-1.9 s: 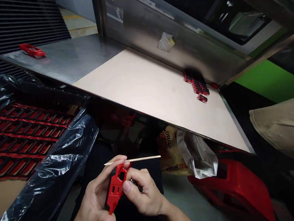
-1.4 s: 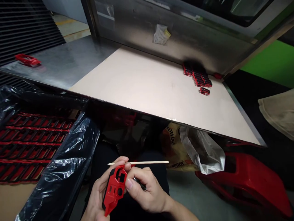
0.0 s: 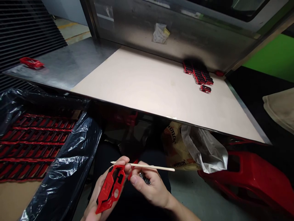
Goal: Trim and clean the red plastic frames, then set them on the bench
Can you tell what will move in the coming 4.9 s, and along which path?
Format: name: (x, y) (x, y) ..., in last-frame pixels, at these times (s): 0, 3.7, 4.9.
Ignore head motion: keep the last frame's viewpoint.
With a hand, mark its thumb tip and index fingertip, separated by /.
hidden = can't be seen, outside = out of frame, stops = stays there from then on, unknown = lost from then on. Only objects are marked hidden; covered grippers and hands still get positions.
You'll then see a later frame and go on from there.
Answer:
red plastic frame: (111, 187) (99, 79) (99, 79)
wooden stick: (143, 166) (134, 67) (133, 66)
right hand: (129, 178)/(134, 183) (131, 68)/(135, 69) (128, 61)/(133, 68)

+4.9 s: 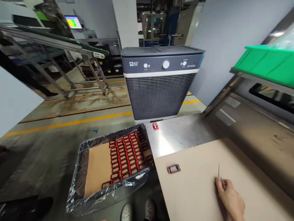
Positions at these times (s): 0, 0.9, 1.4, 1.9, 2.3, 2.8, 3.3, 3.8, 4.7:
wooden stick: (219, 172) hidden hidden outside stops
right hand: (215, 171)/(215, 180) outside unknown

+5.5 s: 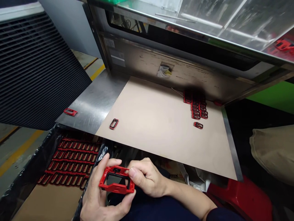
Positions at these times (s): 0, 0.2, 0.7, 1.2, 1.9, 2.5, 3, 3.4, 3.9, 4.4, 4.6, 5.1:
metal nail clippers: hidden hidden hidden hidden hidden (156, 185) (148, 207) (146, 202) (144, 196) (143, 194) (148, 179) (150, 165)
red plastic frame: (117, 180) (116, 181) (113, 183) (115, 180) (108, 180) (125, 183) (135, 190) (133, 188) (132, 185) (131, 187) (131, 187) (126, 186)
left hand: (129, 180)/(105, 155) (131, 183)/(106, 158) (129, 182)/(103, 160) (129, 181)/(106, 156) (110, 189)/(106, 153) (132, 189)/(118, 158) (142, 196)/(128, 161) (141, 198)/(125, 160) (139, 207)/(125, 158) (139, 206)/(124, 161) (138, 206)/(123, 160) (131, 203)/(120, 161)
right hand: (126, 173)/(135, 183) (125, 174)/(134, 183) (127, 174)/(128, 185) (123, 179)/(135, 186) (143, 193)/(128, 167) (158, 211)/(150, 177) outside/(142, 196) (144, 217)/(140, 191) (142, 208)/(138, 188) (141, 203)/(137, 190) (151, 183)/(148, 175) (148, 159)/(146, 162)

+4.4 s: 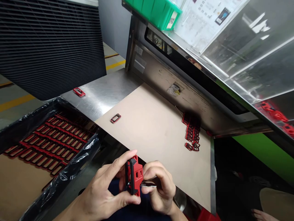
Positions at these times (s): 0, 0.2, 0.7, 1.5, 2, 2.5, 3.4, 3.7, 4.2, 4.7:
metal nail clippers: (147, 184) (152, 174) (152, 164) (146, 178) (147, 195) (149, 182) (145, 170) (145, 169) (144, 173) (142, 182)
red plastic frame: (135, 176) (135, 177) (129, 175) (129, 168) (127, 170) (126, 170) (130, 171) (131, 170) (129, 173) (126, 176)
left hand: (138, 196)/(133, 152) (138, 195)/(132, 151) (131, 191)/(129, 152) (129, 179)/(130, 150) (126, 176)/(128, 152) (126, 178)/(120, 148) (123, 178)/(126, 149) (124, 177)/(128, 148) (132, 184)/(128, 150) (130, 180)/(130, 153)
right hand: (145, 191)/(141, 180) (155, 177)/(151, 171) (152, 158)/(148, 160) (131, 176)/(134, 180) (134, 180)/(124, 181) (135, 186)/(125, 179) (140, 171)/(135, 180) (139, 171)/(134, 178) (137, 176)/(132, 181) (132, 185)/(132, 188)

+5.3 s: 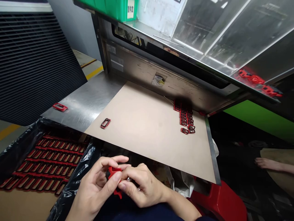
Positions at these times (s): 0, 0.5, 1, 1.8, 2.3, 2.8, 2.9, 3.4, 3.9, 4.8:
metal nail clippers: (132, 182) (134, 181) (135, 178) (136, 169) (140, 166) (134, 173) (134, 173) (135, 175) (138, 170) (135, 182)
red plastic frame: (114, 180) (117, 183) (118, 181) (118, 177) (116, 178) (117, 178) (117, 179) (117, 180) (114, 181) (107, 183)
left hand: (120, 167)/(118, 170) (112, 156)/(121, 170) (110, 154)/(125, 159) (121, 184)/(122, 155) (114, 185)/(119, 156) (117, 185)/(122, 156) (115, 185)/(122, 156) (114, 186)/(122, 158) (114, 188)/(122, 159) (106, 197)/(116, 161)
right hand: (118, 188)/(124, 191) (120, 187)/(127, 189) (122, 181)/(126, 186) (122, 169)/(126, 176) (127, 163)/(127, 173) (117, 187)/(126, 178) (116, 196)/(124, 179) (118, 188)/(127, 180) (127, 165)/(125, 178) (118, 182)/(115, 187)

